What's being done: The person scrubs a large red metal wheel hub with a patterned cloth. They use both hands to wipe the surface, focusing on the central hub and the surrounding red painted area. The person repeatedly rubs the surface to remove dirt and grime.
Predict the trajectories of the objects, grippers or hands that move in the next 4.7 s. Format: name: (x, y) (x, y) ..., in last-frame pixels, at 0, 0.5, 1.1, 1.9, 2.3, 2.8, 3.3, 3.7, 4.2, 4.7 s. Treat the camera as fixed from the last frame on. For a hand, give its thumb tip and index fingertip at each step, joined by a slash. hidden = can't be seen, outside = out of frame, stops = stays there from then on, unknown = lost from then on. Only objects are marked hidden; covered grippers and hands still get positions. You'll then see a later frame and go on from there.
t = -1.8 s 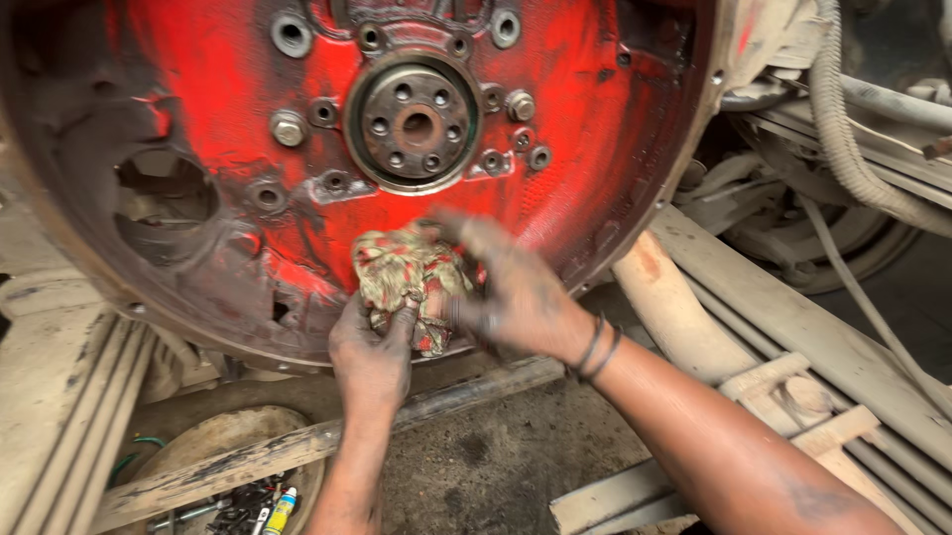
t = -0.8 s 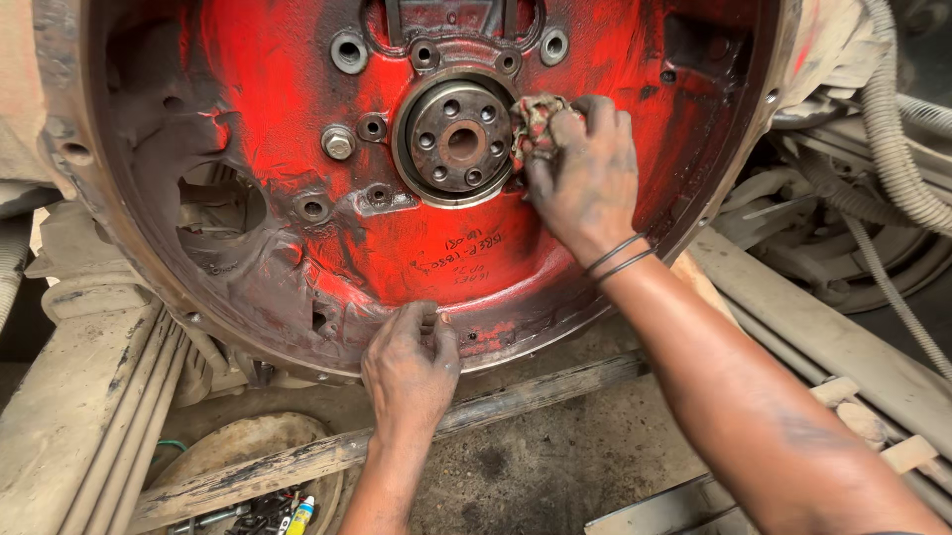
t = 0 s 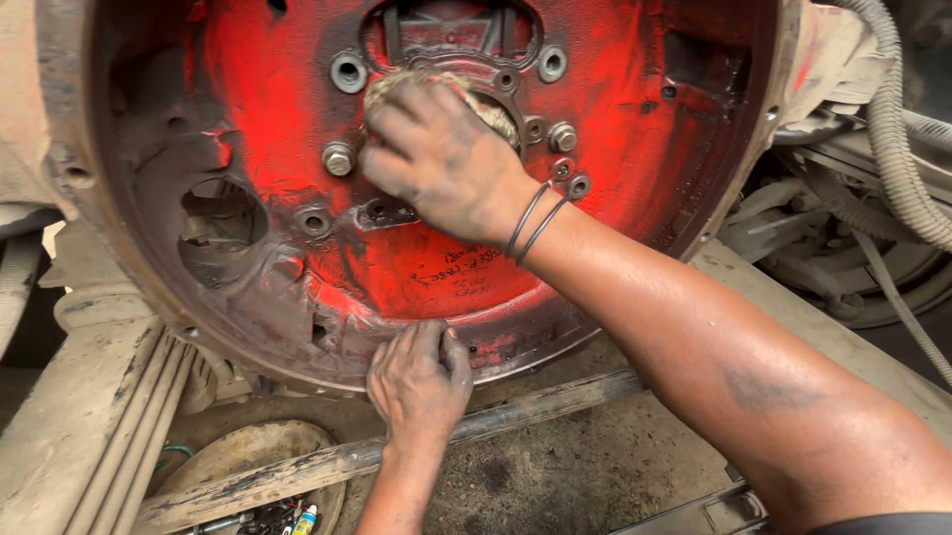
olive cloth with red spots: (454, 98) (514, 101) (523, 171) (532, 237) (563, 71) (591, 197) (580, 234) (573, 260) (544, 141) (537, 216)
left hand: (446, 333)/(441, 333) (447, 329)/(442, 328) (449, 326)/(444, 323) (456, 331)/(450, 330) (462, 326)/(453, 322) (461, 330)/(453, 328) (464, 325)/(456, 324) (452, 324)/(447, 320) stops
right hand: (404, 162)/(386, 148) (511, 106)/(518, 87) unknown

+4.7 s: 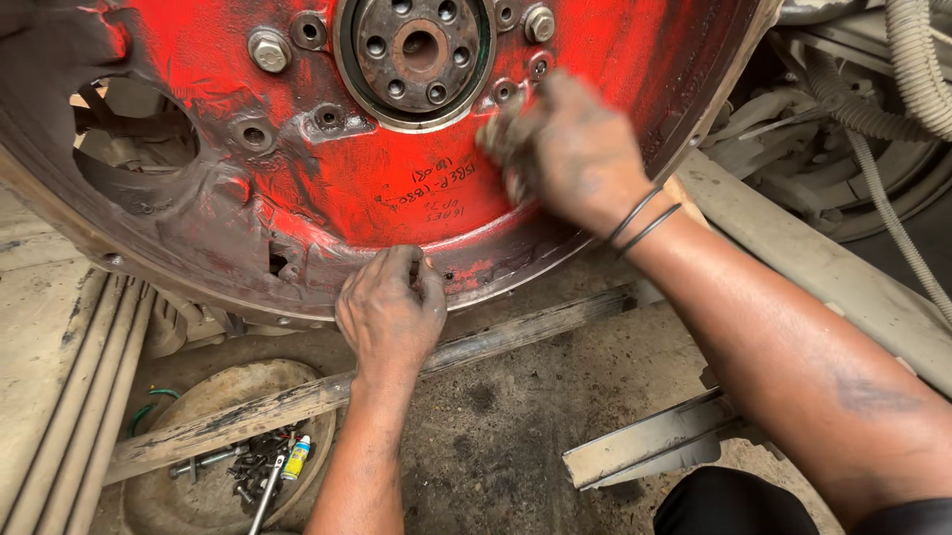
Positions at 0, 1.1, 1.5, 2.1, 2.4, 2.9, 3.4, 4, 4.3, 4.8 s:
olive cloth with red spots: (509, 141) (475, 171) (483, 130) (467, 151) (462, 182) (343, 160) (396, 205) (350, 184) (397, 238) (404, 251)
left hand: (423, 264)/(415, 263) (423, 263)/(415, 265) (424, 261)/(414, 260) (423, 264)/(412, 258) (404, 258)/(385, 223) (395, 265)/(344, 223) (381, 268)/(316, 219) (409, 261)/(336, 212) (407, 284)/(372, 217) (412, 276)/(362, 207)
right hand: (523, 154)/(518, 115) (486, 173)/(493, 125) (488, 158)/(488, 98) (477, 168)/(494, 99) (470, 189)/(461, 105) (372, 194)/(348, 117) (392, 195)/(358, 131) (361, 219)/(340, 131) (383, 258)/(365, 192) (424, 212)/(429, 222)

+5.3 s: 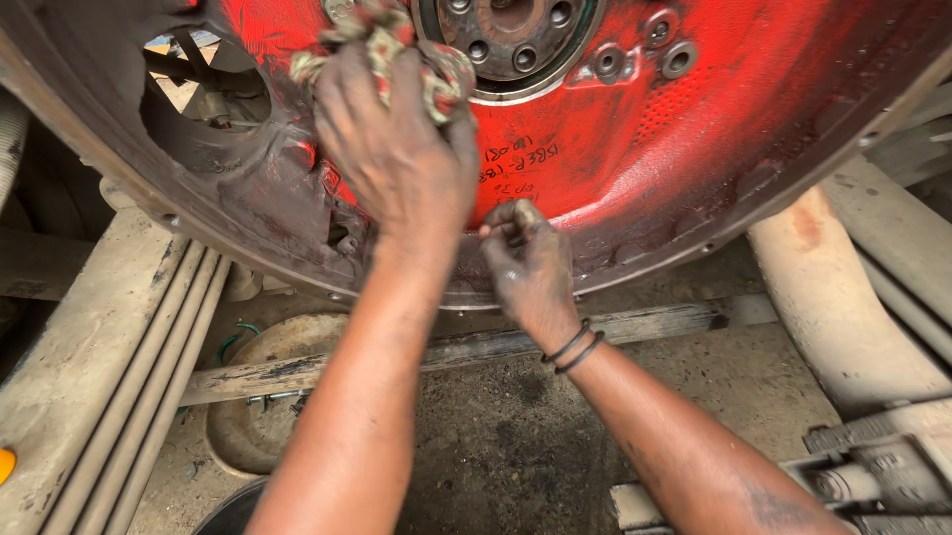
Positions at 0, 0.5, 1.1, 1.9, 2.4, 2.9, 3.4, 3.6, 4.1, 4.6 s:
olive cloth with red spots: (390, 62) (427, 88) (370, 103) (380, 96) (365, 122) outside outside outside outside (447, 37)
left hand: (443, 109)/(400, 50) (422, 141)/(425, 92) (462, 138)/(430, 86) (448, 144)/(418, 87) (424, 152)/(373, 75) outside outside outside outside outside
right hand: (489, 230)/(490, 228) (472, 252)/(477, 243) (472, 256)/(478, 246) (471, 275)/(475, 251) (468, 284)/(470, 259) (479, 281)/(487, 266) (472, 277)/(481, 265) (476, 275)/(482, 261) (473, 285)/(481, 269) (476, 278)/(482, 264)

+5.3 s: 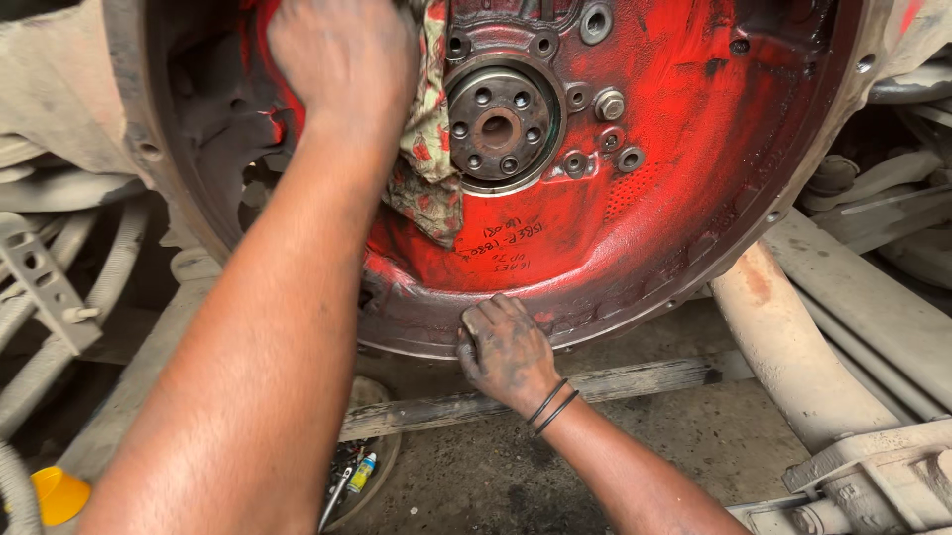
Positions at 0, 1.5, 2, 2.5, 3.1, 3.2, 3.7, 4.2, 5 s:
olive cloth with red spots: (427, 156) (239, 155) (270, 162) (414, 148) (438, 288) (471, 302) outside (560, 15) (538, 107)
left hand: outside/(367, 7) (320, 84)/(321, 45) (337, 169)/(296, 87) (364, 41)/(354, 17) (432, 279)/(421, 261) (481, 298)/(480, 280) (480, 295)/(440, 226) (491, 293)/(441, 221) (487, 300)/(458, 229)
right hand: (465, 337)/(471, 324) (462, 337)/(469, 329) (460, 340)/(466, 331) (457, 335)/(464, 324) (460, 329)/(466, 291) (464, 335)/(470, 265) (644, 14)/outside outside outside

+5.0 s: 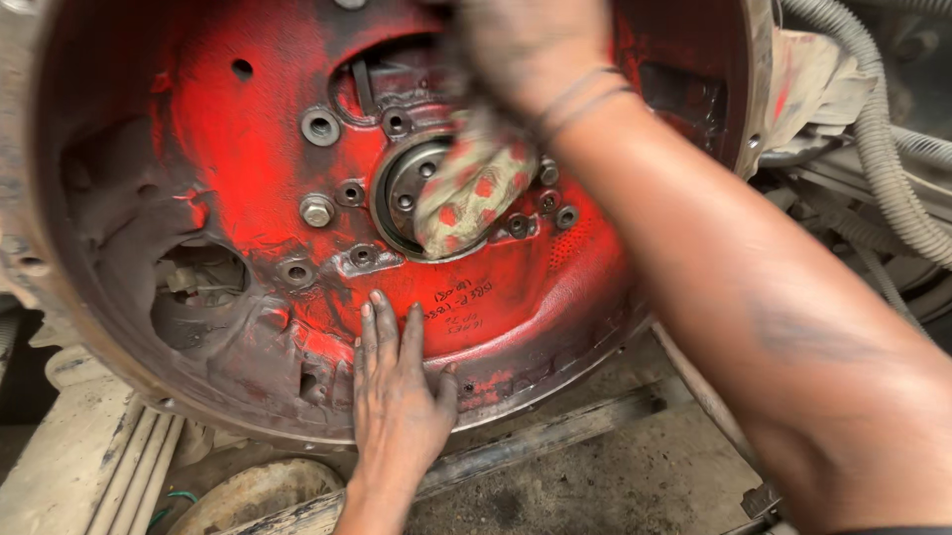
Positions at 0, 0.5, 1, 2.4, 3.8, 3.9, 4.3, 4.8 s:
olive cloth with red spots: (473, 178) (557, 265) hidden (484, 360) (448, 480) (459, 442) (455, 434) (509, 364)
left hand: (444, 374)/(406, 303) (454, 367)/(406, 307) (452, 364)/(415, 304) (433, 348)/(408, 314) (344, 350)/(336, 329) (378, 357)/(368, 325) (425, 370)/(414, 345) (505, 425)/(489, 402)
right hand: (430, 17)/(446, 52) (583, 205)/(630, 169) unknown

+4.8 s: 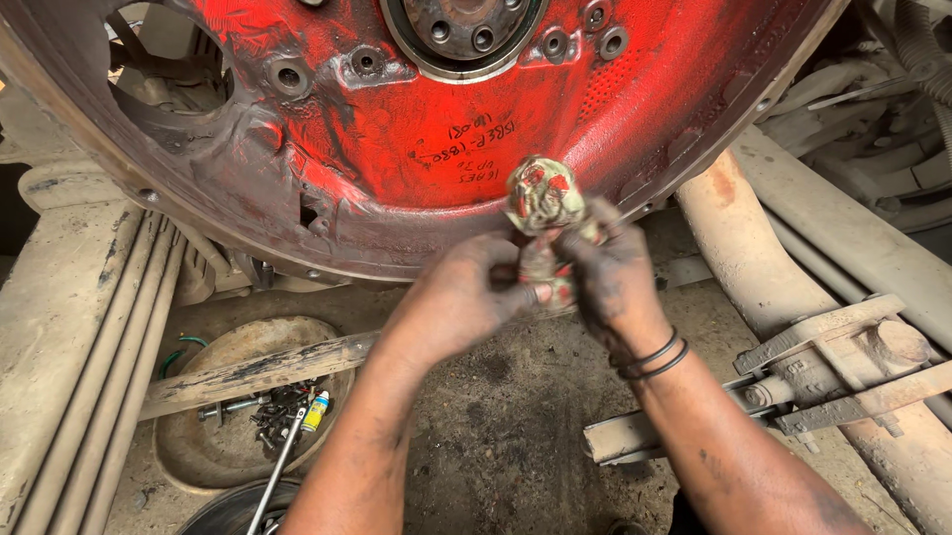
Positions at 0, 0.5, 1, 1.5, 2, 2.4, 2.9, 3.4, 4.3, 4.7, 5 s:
olive cloth with red spots: (546, 223) (496, 210) (482, 89) (482, 110) (440, 137) (417, 103) (503, 92) (480, 225) (512, 194) (505, 200) (498, 204)
left hand: (537, 285)/(519, 264) (413, 188)/(393, 175) (427, 203)/(399, 158) (469, 213)/(424, 134) (446, 210)/(380, 103) (410, 218)/(379, 122) (430, 219)/(402, 144) (424, 202)/(422, 187) (451, 149)/(465, 107) (458, 136)/(457, 81) (458, 154)/(458, 78)
right hand: (556, 229)/(554, 194) (496, 231)/(496, 212) (501, 143)/(501, 69) (504, 170)/(504, 103) (448, 166)/(447, 96) (406, 184)/(439, 83) (533, 133)/(520, 89) (508, 249)/(516, 196) (532, 85)/(538, 60) (542, 110)/(502, 62) (538, 123)/(501, 61)

